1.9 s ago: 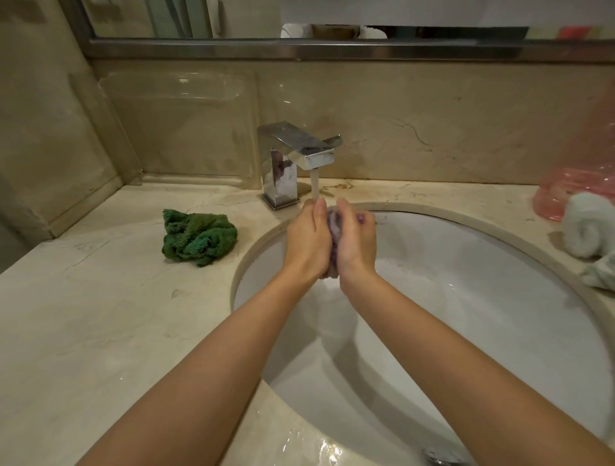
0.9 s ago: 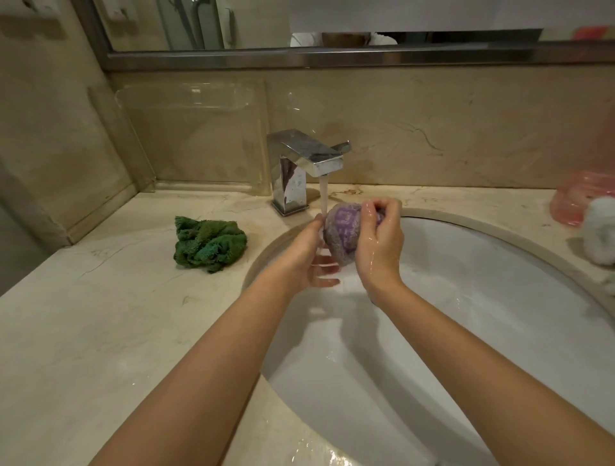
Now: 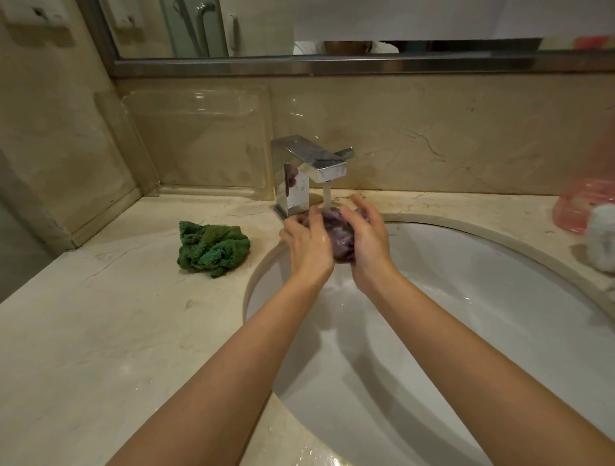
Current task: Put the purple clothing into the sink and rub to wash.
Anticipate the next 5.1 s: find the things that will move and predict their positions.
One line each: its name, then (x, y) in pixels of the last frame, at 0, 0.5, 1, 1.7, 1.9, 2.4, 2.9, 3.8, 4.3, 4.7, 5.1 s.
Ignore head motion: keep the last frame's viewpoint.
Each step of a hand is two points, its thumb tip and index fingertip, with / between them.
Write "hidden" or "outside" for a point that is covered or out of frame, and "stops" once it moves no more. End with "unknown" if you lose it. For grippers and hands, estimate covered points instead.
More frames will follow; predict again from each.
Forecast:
purple patterned cloth: (338, 233) (318, 249) (328, 240) (322, 237) (318, 240) (346, 244) (326, 236) (349, 232) (345, 223) (331, 231) (334, 246)
left hand: (312, 205)/(306, 212) (290, 205)/(316, 214) (317, 194)/(318, 218) (280, 208)/(303, 212) (284, 200)/(308, 209) (344, 232)/(345, 237) (310, 194)/(325, 200) (338, 266)/(321, 219) (358, 266)/(348, 254) (336, 214)/(330, 206) (328, 208)/(313, 220)
right hand: (338, 209)/(346, 196) (311, 201)/(311, 222) (342, 203)/(335, 223) (344, 205)/(338, 218) (321, 229)/(317, 230) (348, 201)/(335, 214) (319, 218)/(314, 231) (364, 180)/(351, 195) (362, 177)/(347, 186) (344, 211)/(338, 224) (340, 218)/(315, 226)

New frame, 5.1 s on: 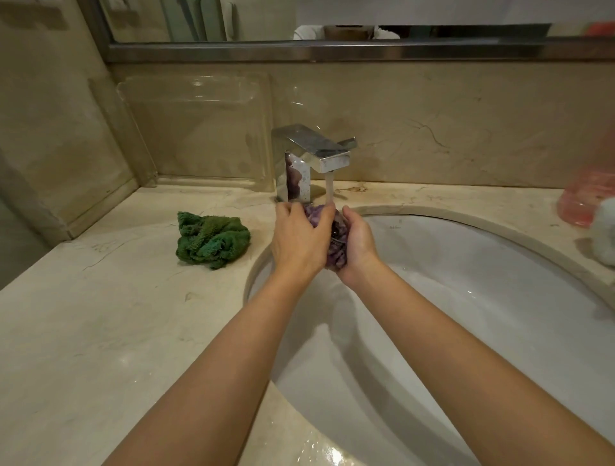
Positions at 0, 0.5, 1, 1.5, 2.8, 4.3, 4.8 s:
purple patterned cloth: (335, 238) (327, 233) (328, 247) (339, 228) (353, 245) (330, 264) (326, 246)
left hand: (330, 200)/(314, 212) (321, 211)/(336, 215) (330, 213)/(344, 230) (333, 220)/(335, 210) (326, 197)/(332, 222) (322, 204)/(338, 216) (315, 207)/(342, 224)
right hand: (342, 210)/(316, 218) (334, 207)/(327, 223) (338, 206)/(341, 227) (360, 208)/(365, 190) (363, 181)/(356, 198) (328, 203)/(319, 217) (325, 194)/(322, 213)

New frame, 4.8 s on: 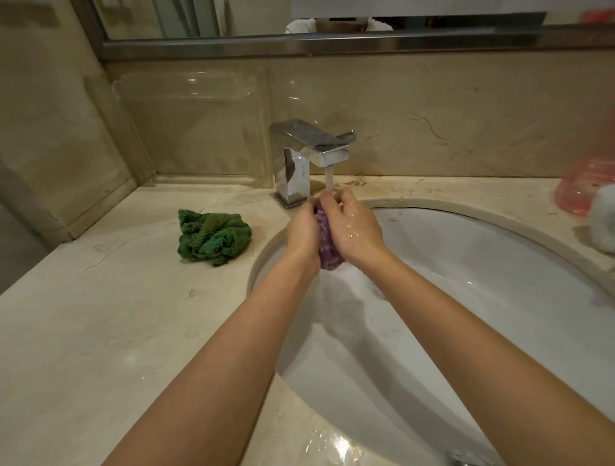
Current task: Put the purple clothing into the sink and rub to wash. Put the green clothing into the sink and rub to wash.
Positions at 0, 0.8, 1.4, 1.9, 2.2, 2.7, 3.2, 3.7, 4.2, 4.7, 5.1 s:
purple patterned cloth: (327, 240) (340, 233) (392, 260) (382, 282) (381, 252) (397, 244) (418, 264) (555, 272) (562, 275) (611, 275) outside
left hand: (315, 202)/(342, 218) (316, 191)/(335, 201) (403, 257)/(419, 212) (394, 284)/(414, 259) (384, 255)/(379, 260) (409, 280)/(411, 256) (468, 319)/(452, 309) outside outside outside (554, 322)/(586, 335)
right hand: (325, 189)/(322, 207) (335, 192)/(344, 165) (388, 271)/(380, 270) (404, 333)/(401, 315) (408, 283)/(408, 257) (442, 263)/(446, 245) (504, 295)/(488, 271) outside outside outside outside

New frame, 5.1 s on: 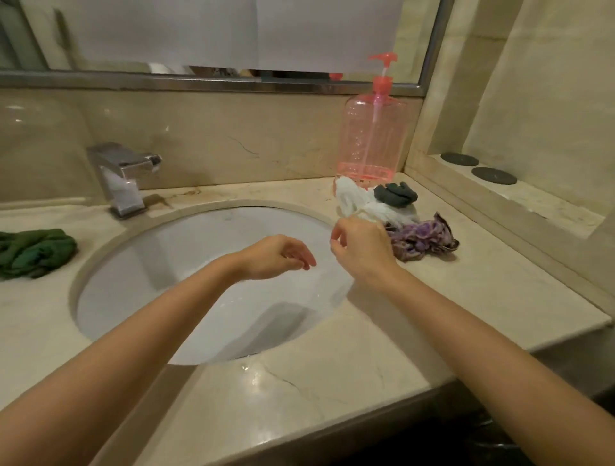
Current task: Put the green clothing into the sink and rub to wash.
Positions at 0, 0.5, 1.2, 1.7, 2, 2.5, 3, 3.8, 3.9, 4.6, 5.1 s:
green cloth: (35, 253) (35, 253) (167, 244) (172, 232) (171, 236) (168, 235) (172, 239) (173, 211) (166, 210) (170, 237) (181, 227)
left hand: (300, 262)/(315, 265) (78, 247)/(72, 218) (168, 245)/(150, 228) (144, 211)/(168, 221) (151, 220)/(169, 222) (140, 209)/(150, 212) (151, 198)/(164, 212) (166, 208)/(157, 205) (155, 207)/(142, 200) (154, 206)/(168, 221) (166, 212)/(156, 204)
right hand: (336, 234)/(333, 235) (169, 262)/(167, 265) (184, 231)/(176, 201) (177, 194)/(157, 156) (170, 201)/(174, 185) (154, 216)/(166, 208) (162, 203)/(160, 208) (169, 210)/(176, 207) (162, 206)/(167, 200) (173, 203)/(160, 225) (188, 203)/(185, 217)

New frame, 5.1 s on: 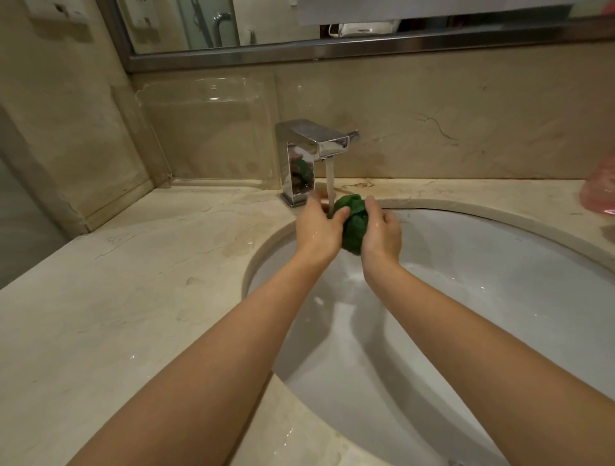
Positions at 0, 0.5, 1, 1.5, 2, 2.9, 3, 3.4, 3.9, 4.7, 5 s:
green cloth: (353, 224) (356, 216) (346, 217) (346, 223) (352, 209) (330, 217) (328, 237) (331, 249) (360, 251) (330, 252) (324, 239)
left hand: (346, 204)/(334, 192) (351, 193)/(322, 190) (342, 188)/(338, 201) (333, 189)/(340, 198) (353, 187)/(334, 196) (329, 170)/(327, 192) (323, 168)/(334, 187) (309, 184)/(304, 162) (337, 206)/(331, 215) (306, 198)/(313, 200) (310, 185)/(326, 192)
right hand: (372, 195)/(363, 212) (365, 199)/(364, 200) (352, 188)/(339, 204) (362, 188)/(337, 203) (361, 197)/(356, 204) (341, 198)/(336, 198) (340, 201)/(334, 201) (345, 218)/(336, 224) (386, 183)/(360, 198) (364, 222)/(365, 235) (327, 224)/(320, 232)

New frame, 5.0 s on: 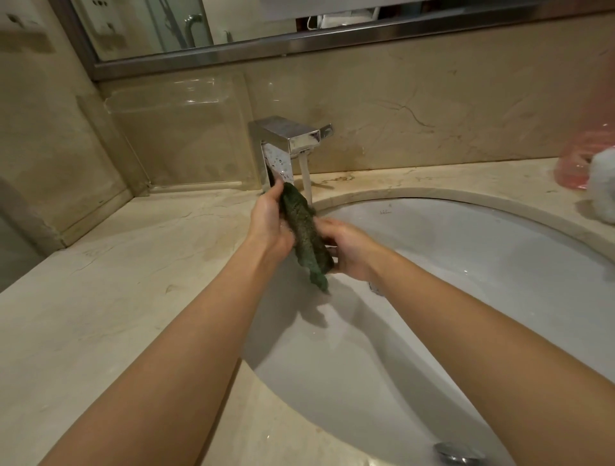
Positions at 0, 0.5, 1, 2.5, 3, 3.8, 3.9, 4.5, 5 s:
green cloth: (306, 235) (334, 222) (316, 224) (324, 221) (340, 226) (328, 231) (326, 229) (297, 216) (293, 221)
left hand: (287, 183)/(304, 189) (317, 201)/(326, 220) (303, 188)/(302, 194) (292, 188)/(304, 190) (326, 195)/(334, 215) (284, 185)/(312, 199) (296, 188)/(314, 199) (270, 180)/(272, 188) (250, 190)/(269, 193)
right hand: (308, 220)/(302, 229) (344, 193)/(344, 203) (327, 190)/(310, 195) (329, 197)/(328, 197) (352, 185)/(313, 206) (333, 194)/(318, 211) (330, 185)/(313, 206) (309, 187)/(299, 209) (318, 201)/(307, 210)

